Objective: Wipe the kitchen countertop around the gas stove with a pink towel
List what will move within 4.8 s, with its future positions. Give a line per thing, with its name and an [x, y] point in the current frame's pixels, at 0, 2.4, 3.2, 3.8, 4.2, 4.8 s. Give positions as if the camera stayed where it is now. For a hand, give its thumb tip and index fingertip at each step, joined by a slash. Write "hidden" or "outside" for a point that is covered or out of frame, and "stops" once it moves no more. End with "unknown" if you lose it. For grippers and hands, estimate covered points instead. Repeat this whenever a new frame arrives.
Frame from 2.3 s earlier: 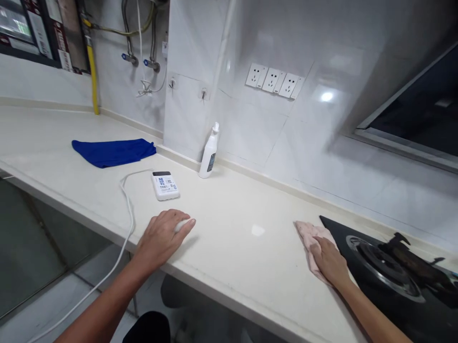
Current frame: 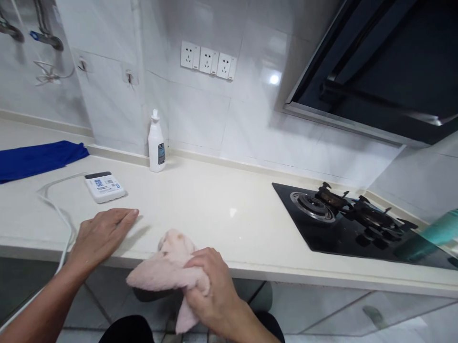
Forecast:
pink towel: [172, 272] [338, 230] [304, 231] [281, 232] [262, 191] [176, 206]
right hand: [184, 289]/[186, 270] [329, 221]/[334, 221] [307, 224]/[299, 216] [280, 231]/[281, 220] [264, 190]/[266, 192] [178, 216]/[175, 200]

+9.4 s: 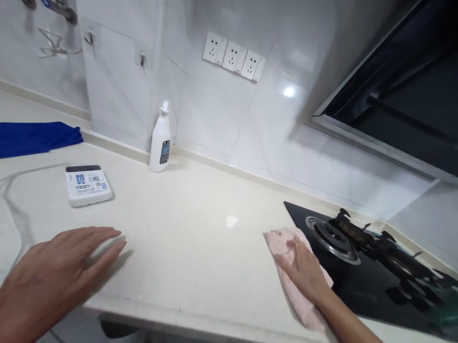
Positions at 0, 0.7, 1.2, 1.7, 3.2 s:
pink towel: [296, 272] [225, 189] [152, 210] [111, 274] [92, 308]
left hand: [118, 252]/[116, 239] [111, 257]/[122, 236] [97, 249]/[100, 225] [64, 259]/[89, 226] [66, 255]/[100, 242]
right hand: [281, 254]/[287, 243] [216, 183]/[223, 184] [131, 207]/[146, 194] [83, 321]/[74, 277] [44, 327]/[59, 280]

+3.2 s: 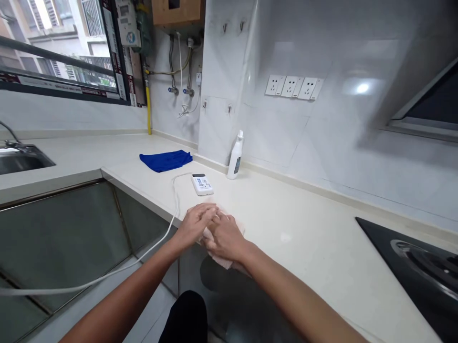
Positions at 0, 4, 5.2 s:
pink towel: [220, 238] [286, 208] [270, 191]
left hand: [213, 208]/[218, 209] [295, 209]/[289, 198] [278, 192]/[274, 184]

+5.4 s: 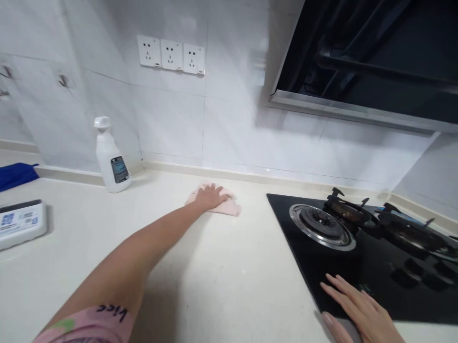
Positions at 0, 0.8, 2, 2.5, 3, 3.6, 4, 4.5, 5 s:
pink towel: [216, 201] [294, 292] outside outside outside [242, 340] outside [408, 342] [376, 318]
left hand: [223, 199]/[221, 190] [329, 316]/[307, 262] outside/[64, 332] outside outside/[69, 332] outside outside/[194, 287] [141, 298]/[149, 269] [142, 297]/[147, 273]

